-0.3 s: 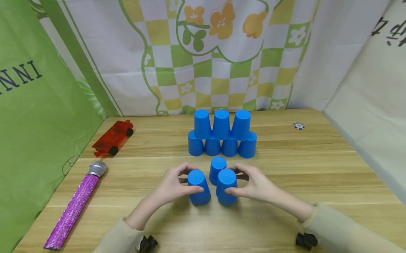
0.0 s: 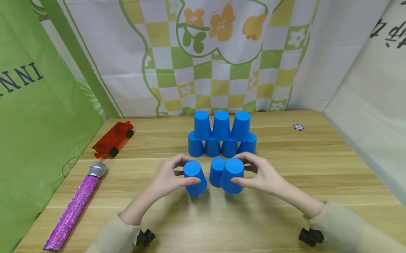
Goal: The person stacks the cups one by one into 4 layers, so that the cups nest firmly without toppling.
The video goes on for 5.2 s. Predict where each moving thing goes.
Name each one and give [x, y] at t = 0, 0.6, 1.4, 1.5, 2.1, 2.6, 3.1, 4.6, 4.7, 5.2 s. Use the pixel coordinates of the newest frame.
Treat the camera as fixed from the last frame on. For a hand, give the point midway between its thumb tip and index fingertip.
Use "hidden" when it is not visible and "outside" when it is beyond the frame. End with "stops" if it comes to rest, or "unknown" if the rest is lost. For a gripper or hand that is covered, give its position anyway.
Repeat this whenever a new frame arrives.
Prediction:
blue plastic cup: [195, 179] [186, 140] [199, 104] [201, 102] [207, 102] [210, 103] stops
blue plastic cup: [233, 176] [252, 132] [242, 102] [241, 102] [235, 102] stops
left hand: [200, 170] [191, 132] [205, 94] [206, 93] [213, 92] [216, 93] [216, 93] [190, 107] [189, 111] [191, 128]
right hand: [235, 169] [254, 125] [245, 94] [244, 93] [238, 95] unknown

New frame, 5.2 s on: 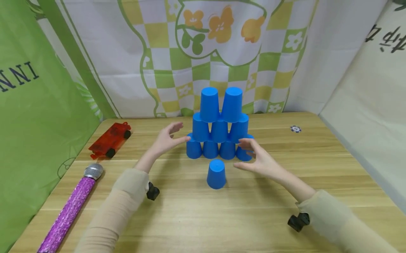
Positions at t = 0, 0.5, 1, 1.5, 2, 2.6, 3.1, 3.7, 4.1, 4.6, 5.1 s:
blue plastic cup: [216, 174] [216, 174] [216, 174] [217, 174] [224, 173] [249, 146] [267, 107] [247, 71] [228, 72] [223, 76] [223, 76]
left hand: [189, 129] [195, 138] [197, 139] stops
right hand: [240, 151] [222, 166] [217, 168] [218, 166] [226, 163] [252, 137] [271, 97] [251, 59] [230, 61] [224, 64] [225, 64]

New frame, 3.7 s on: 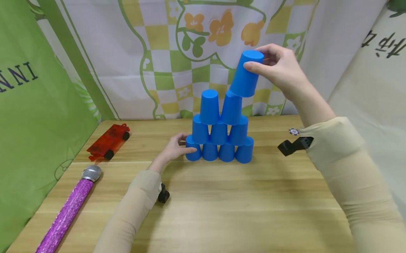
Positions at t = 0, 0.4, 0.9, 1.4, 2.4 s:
blue plastic cup: [247, 74] [228, 75] [223, 78] stops
right hand: [251, 62] [231, 63] [225, 67] [225, 67] unknown

